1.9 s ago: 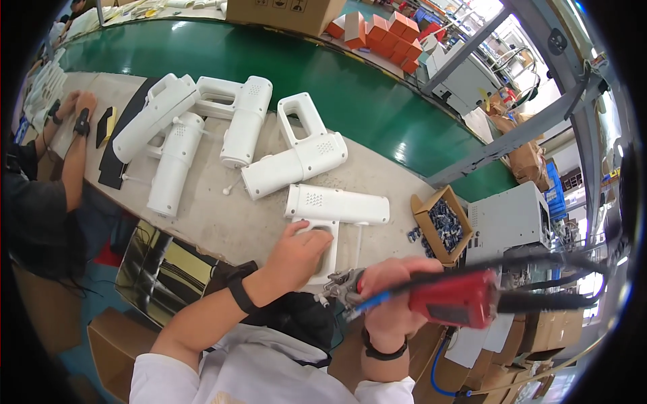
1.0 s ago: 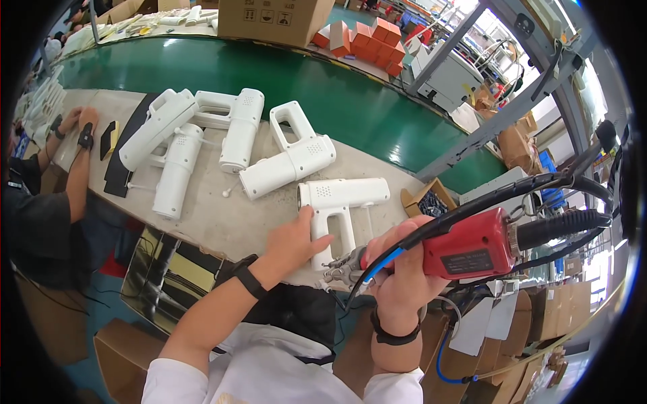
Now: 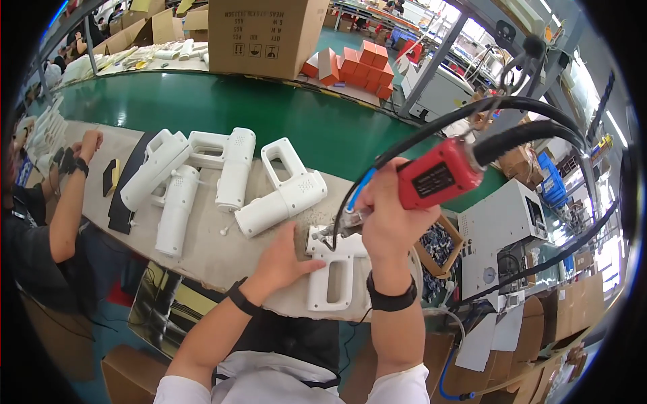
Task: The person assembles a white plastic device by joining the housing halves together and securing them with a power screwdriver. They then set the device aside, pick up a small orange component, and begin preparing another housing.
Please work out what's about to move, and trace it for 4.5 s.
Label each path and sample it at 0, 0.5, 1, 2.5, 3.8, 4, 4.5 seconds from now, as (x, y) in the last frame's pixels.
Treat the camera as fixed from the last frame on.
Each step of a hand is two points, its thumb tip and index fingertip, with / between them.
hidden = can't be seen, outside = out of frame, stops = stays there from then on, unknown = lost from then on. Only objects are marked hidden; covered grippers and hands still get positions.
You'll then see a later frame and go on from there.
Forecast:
red power screwdriver: (430, 180) (386, 171) (432, 197) (478, 211) (520, 274) (497, 258) (450, 230)
white plastic spray gun housing: (339, 252) (334, 252) (336, 251) (337, 254) (327, 260) (324, 258) (325, 250)
left hand: (323, 261)/(299, 229) (324, 263)/(310, 239) (324, 271)/(311, 224) (321, 285)/(300, 236) (298, 295)/(278, 252) (296, 291)/(277, 249) (312, 286)/(317, 250)
right hand: (384, 163)/(388, 161) (346, 160)/(348, 162) (372, 177)/(380, 172) (438, 189)/(435, 190) (502, 255)/(493, 248) (476, 242)/(468, 235) (420, 221)/(425, 214)

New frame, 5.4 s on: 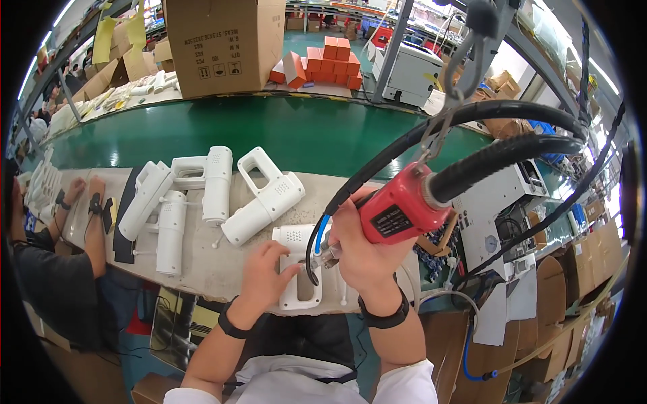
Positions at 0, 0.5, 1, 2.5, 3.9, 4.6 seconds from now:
red power screwdriver: (396, 209) (357, 206) (467, 198) (393, 173) stops
white plastic spray gun housing: (301, 245) (297, 249) (301, 246) (319, 324) (472, 397) hidden
left hand: (296, 270)/(290, 256) (294, 274)/(275, 262) (271, 270)/(258, 249) (212, 278)/(204, 268) (237, 253)/(223, 218) (250, 245)/(245, 214)
right hand: (332, 204)/(349, 188) (314, 206)/(324, 201) (415, 190)/(420, 189) (368, 372)/(361, 341) outside/(476, 402) (365, 339)/(395, 303)

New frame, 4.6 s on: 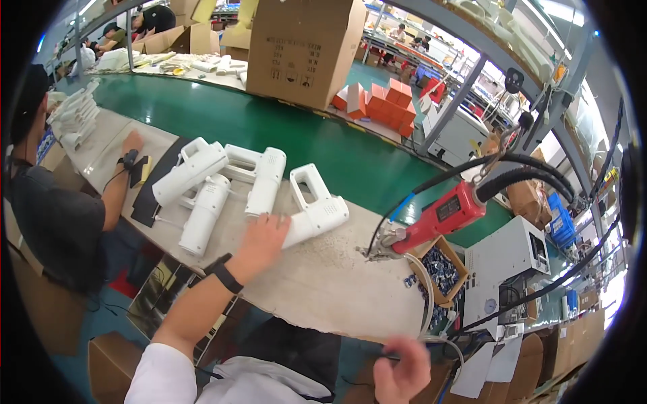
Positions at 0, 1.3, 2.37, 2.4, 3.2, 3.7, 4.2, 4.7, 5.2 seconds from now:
red power screwdriver: (440, 217) (451, 227) (449, 233) (448, 234) (431, 200) (389, 196) (436, 219) (426, 224) (396, 184)
white plastic spray gun housing: (311, 216) (298, 260) (295, 260) (295, 260) (325, 273) (324, 275) (332, 261) (332, 263) (339, 272)
left hand: (280, 251)/(286, 222) (346, 285)/(336, 261) (342, 283)/(336, 260) (342, 284)/(336, 260) (320, 291)/(311, 256) (325, 292)/(316, 252) (330, 275)/(330, 248) (318, 279)/(310, 243) (325, 287)/(314, 251)
right hand: (379, 359)/(413, 333) (425, 214)/(426, 213) (418, 219)/(420, 220) (415, 220)/(417, 222) (398, 189)/(399, 194) (363, 188)/(361, 198) (399, 208)/(402, 210) (392, 209)/(394, 211) (365, 176)/(365, 182)

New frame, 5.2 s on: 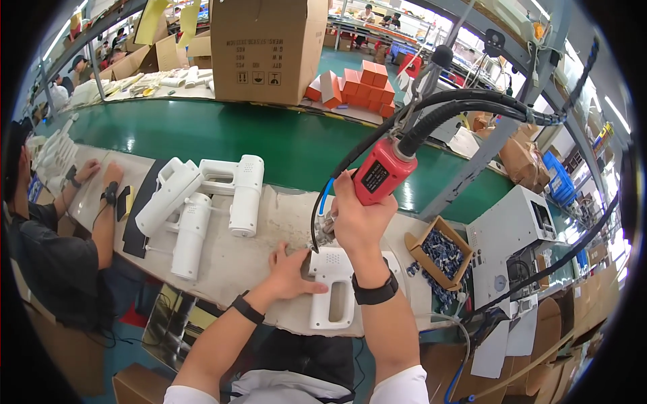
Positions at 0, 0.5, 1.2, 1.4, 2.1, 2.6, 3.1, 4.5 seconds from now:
red power screwdriver: (379, 175) (373, 192) (349, 211) (426, 209) (423, 220) (440, 222) (451, 232) (425, 241)
white plastic spray gun housing: (339, 271) (340, 269) (342, 264) (345, 262) (345, 255) (339, 223) (335, 223) (313, 317)
left hand: (326, 290)/(309, 253) (328, 286)/(307, 249) (329, 292)/(320, 246) (334, 290)/(314, 239) (335, 280)/(317, 242) (325, 256)/(305, 219) (326, 254)/(304, 219) (267, 340)/(263, 292)
right hand: (343, 171)/(344, 177) (338, 183)/(340, 188) (317, 207)/(323, 210) (364, 201)/(368, 205) (379, 211)/(384, 210) (391, 216)/(395, 215) (389, 221)/(394, 217) (370, 355)/(369, 327)

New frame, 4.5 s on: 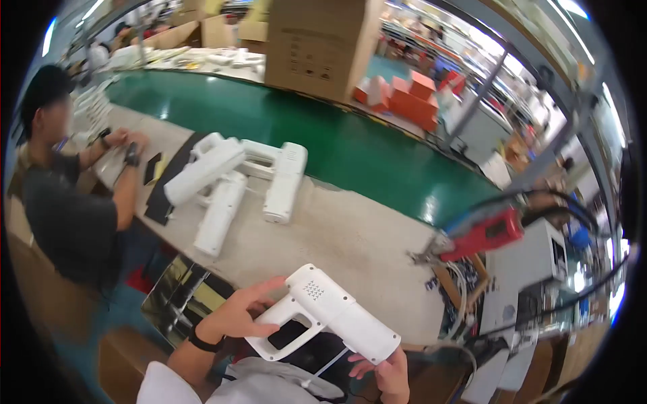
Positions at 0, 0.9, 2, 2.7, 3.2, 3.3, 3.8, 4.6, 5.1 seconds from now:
white plastic spray gun housing: (329, 313) outside hidden hidden hidden hidden hidden hidden hidden
small orange packet: hidden hidden hidden hidden hidden hidden outside outside (192, 179)
left hand: (278, 330)/(282, 281) (298, 310)/(311, 283) (232, 306)/(232, 274) (246, 303)/(245, 275) (133, 217)/(126, 194) (112, 156)/(109, 142) (123, 1)/(120, 15) outside/(118, 2) (182, 213)/(180, 215)
right hand: (378, 358)/(379, 331) outside (365, 310)/(365, 312) (365, 307)/(366, 312) (365, 308)/(367, 310) (366, 309)/(367, 313) (358, 294)/(367, 298) (363, 235)/(362, 234) (378, 304)/(365, 291)

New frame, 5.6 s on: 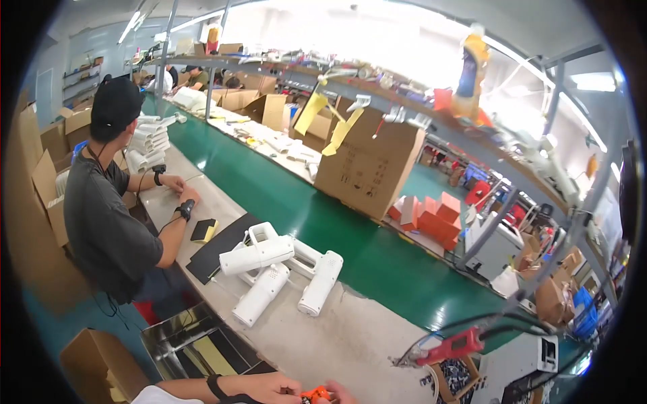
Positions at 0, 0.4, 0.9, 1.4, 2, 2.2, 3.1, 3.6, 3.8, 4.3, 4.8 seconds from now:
small orange packet: (316, 394) outside outside outside (292, 403) (296, 396) outside (293, 400) (290, 396) (290, 383) (290, 386)
left hand: (300, 397)/(296, 399) outside/(304, 402) (302, 403)/outside (295, 398)/(299, 403) (288, 392)/(297, 397) (293, 389)/(300, 393) (298, 389)/(303, 400) (301, 396)/outside (296, 389)/outside (285, 386)/(299, 394) (284, 383)/(300, 397)
right hand: (324, 395)/(328, 384) outside/(307, 400) outside (316, 396)/(307, 398) (314, 401)/(305, 397) (314, 396)/(307, 391) (300, 397)/(304, 396) (307, 394)/(304, 399) (309, 392)/(308, 394) (286, 397)/(286, 384) (285, 401)/(284, 393)

